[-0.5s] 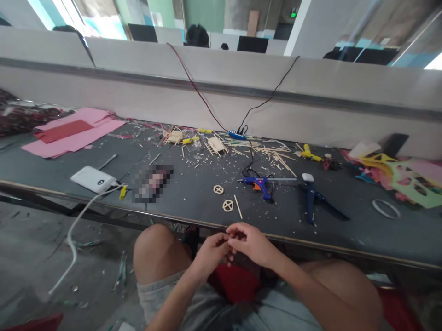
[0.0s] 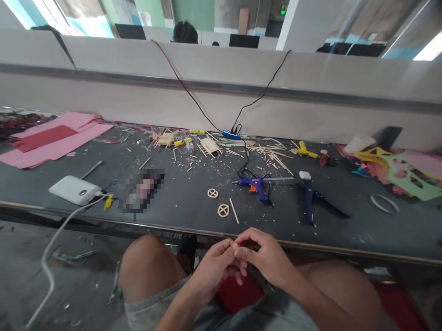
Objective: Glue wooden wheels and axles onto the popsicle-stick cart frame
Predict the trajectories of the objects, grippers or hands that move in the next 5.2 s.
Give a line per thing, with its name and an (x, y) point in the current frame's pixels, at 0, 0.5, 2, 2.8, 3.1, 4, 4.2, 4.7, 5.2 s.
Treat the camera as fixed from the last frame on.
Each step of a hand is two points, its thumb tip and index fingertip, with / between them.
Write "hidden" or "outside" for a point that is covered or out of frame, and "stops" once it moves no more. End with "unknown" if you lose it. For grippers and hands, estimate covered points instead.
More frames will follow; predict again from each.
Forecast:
wooden cross-spoked wheel: (213, 193) (213, 193) (213, 193) (213, 193) (213, 193) (233, 194) (238, 195) stops
left hand: (240, 243)/(240, 254) (245, 204)/(242, 215) (233, 179)/(235, 175) (197, 161)/(193, 154) (211, 179)/(212, 174) (231, 192)/(235, 186) (239, 195)/(241, 187) (238, 192)/(237, 190) (236, 190)/(238, 190)
right hand: (235, 250)/(236, 247) (243, 208)/(244, 214) (259, 190)/(256, 192) (261, 189)/(260, 196) (249, 200)/(250, 207) (241, 197)/(239, 197) (243, 193)/(241, 196) stops

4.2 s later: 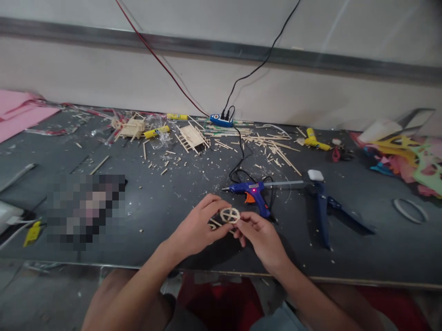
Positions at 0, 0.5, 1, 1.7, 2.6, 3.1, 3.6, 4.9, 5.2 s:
wooden cross-spoked wheel: (230, 215) (228, 217) (230, 217) (207, 195) (211, 193) (215, 192) (218, 194) stops
blue hot glue gun with orange trigger: (251, 190) (251, 190) (251, 190) (251, 190) (269, 195) (261, 208) (256, 219) stops
left hand: (229, 224)/(233, 210) (228, 217)/(228, 213) (224, 219)/(229, 214) (204, 199)/(205, 194) (209, 198)/(208, 193) (210, 198)/(209, 194) (215, 203)/(211, 198) stops
right hand: (237, 219)/(233, 221) (235, 220)/(233, 221) (239, 221)/(237, 219) (264, 207)/(269, 200) (262, 214)/(259, 203) (251, 222)/(248, 216) (245, 224)/(246, 225) (245, 225)/(247, 230) (246, 225)/(247, 230)

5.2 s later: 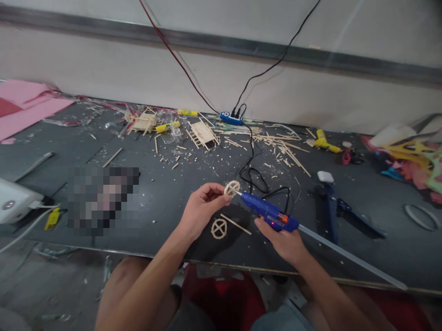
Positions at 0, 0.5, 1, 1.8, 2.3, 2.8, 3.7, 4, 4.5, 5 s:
wooden cross-spoked wheel: (232, 188) (229, 187) (210, 174) (215, 178) (223, 181) (240, 198) (246, 205) stops
thin wooden axle stick: (235, 223) (235, 223) (235, 223) (235, 223) (241, 226) (274, 210) (270, 211) stops
blue hot glue gun with orange trigger: (271, 213) (276, 206) (272, 192) (280, 190) stops
left hand: (230, 197)/(226, 193) (225, 193)/(223, 189) (208, 180)/(205, 177) (214, 183)/(210, 180) (220, 187)/(217, 184) (239, 203)/(235, 199) (245, 211)/(242, 208) stops
right hand: (259, 219)/(259, 225) (264, 215)/(265, 221) (269, 195)/(263, 201) (271, 209)/(269, 205) (251, 233)/(243, 228) (262, 211)/(261, 211) (259, 212)/(258, 210) stops

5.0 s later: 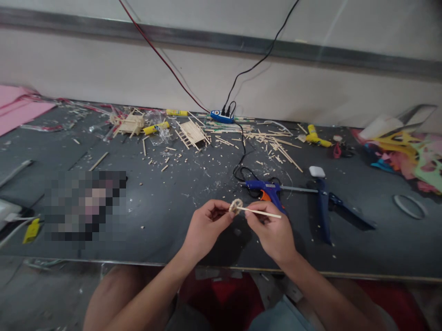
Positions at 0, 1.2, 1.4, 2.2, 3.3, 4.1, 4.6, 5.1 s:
wooden cross-spoked wheel: (235, 207) (233, 203) (237, 211) (234, 200) (232, 220) stops
thin wooden axle stick: (260, 212) (238, 218) (238, 225) (237, 226) (236, 209) stops
left hand: (235, 213)/(232, 210) (221, 213)/(228, 211) (225, 221)/(233, 219) (225, 209)/(227, 204) (233, 212)/(238, 203) (236, 214)/(240, 216) (236, 213)/(240, 214) (235, 214)/(243, 213)
right hand: (248, 213)/(248, 211) (241, 222)/(242, 212) (240, 225)/(237, 217) (236, 225)/(237, 218) (235, 214)/(231, 211) (239, 226)/(238, 209) (239, 223)/(236, 212) (240, 224)/(236, 213)

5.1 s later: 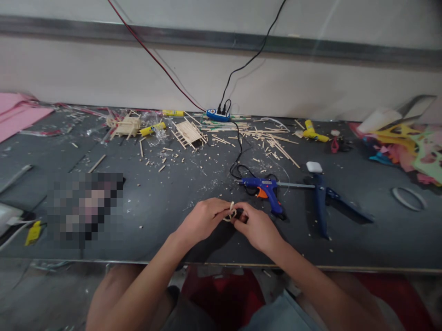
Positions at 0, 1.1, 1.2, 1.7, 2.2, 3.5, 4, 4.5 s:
left hand: (231, 211)/(239, 211) (231, 211)/(238, 211) (230, 211)/(237, 211) (231, 212)/(237, 211) (231, 212)/(237, 212) (229, 212)/(236, 210) (232, 213)/(234, 218) (231, 214)/(235, 218)

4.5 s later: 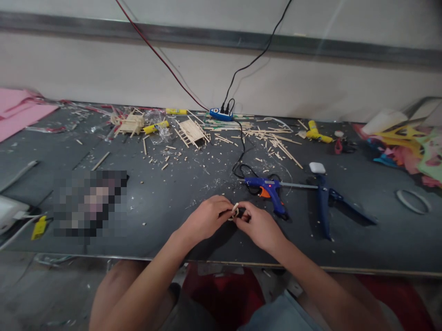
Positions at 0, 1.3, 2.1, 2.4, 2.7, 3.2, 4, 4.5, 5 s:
left hand: (233, 213)/(238, 217) (224, 213)/(236, 210) (235, 215)/(239, 212) (234, 212)/(235, 216) (233, 212)/(235, 215) (233, 212)/(236, 216) (233, 215)/(237, 212) (229, 225)/(234, 206) (227, 219)/(232, 203)

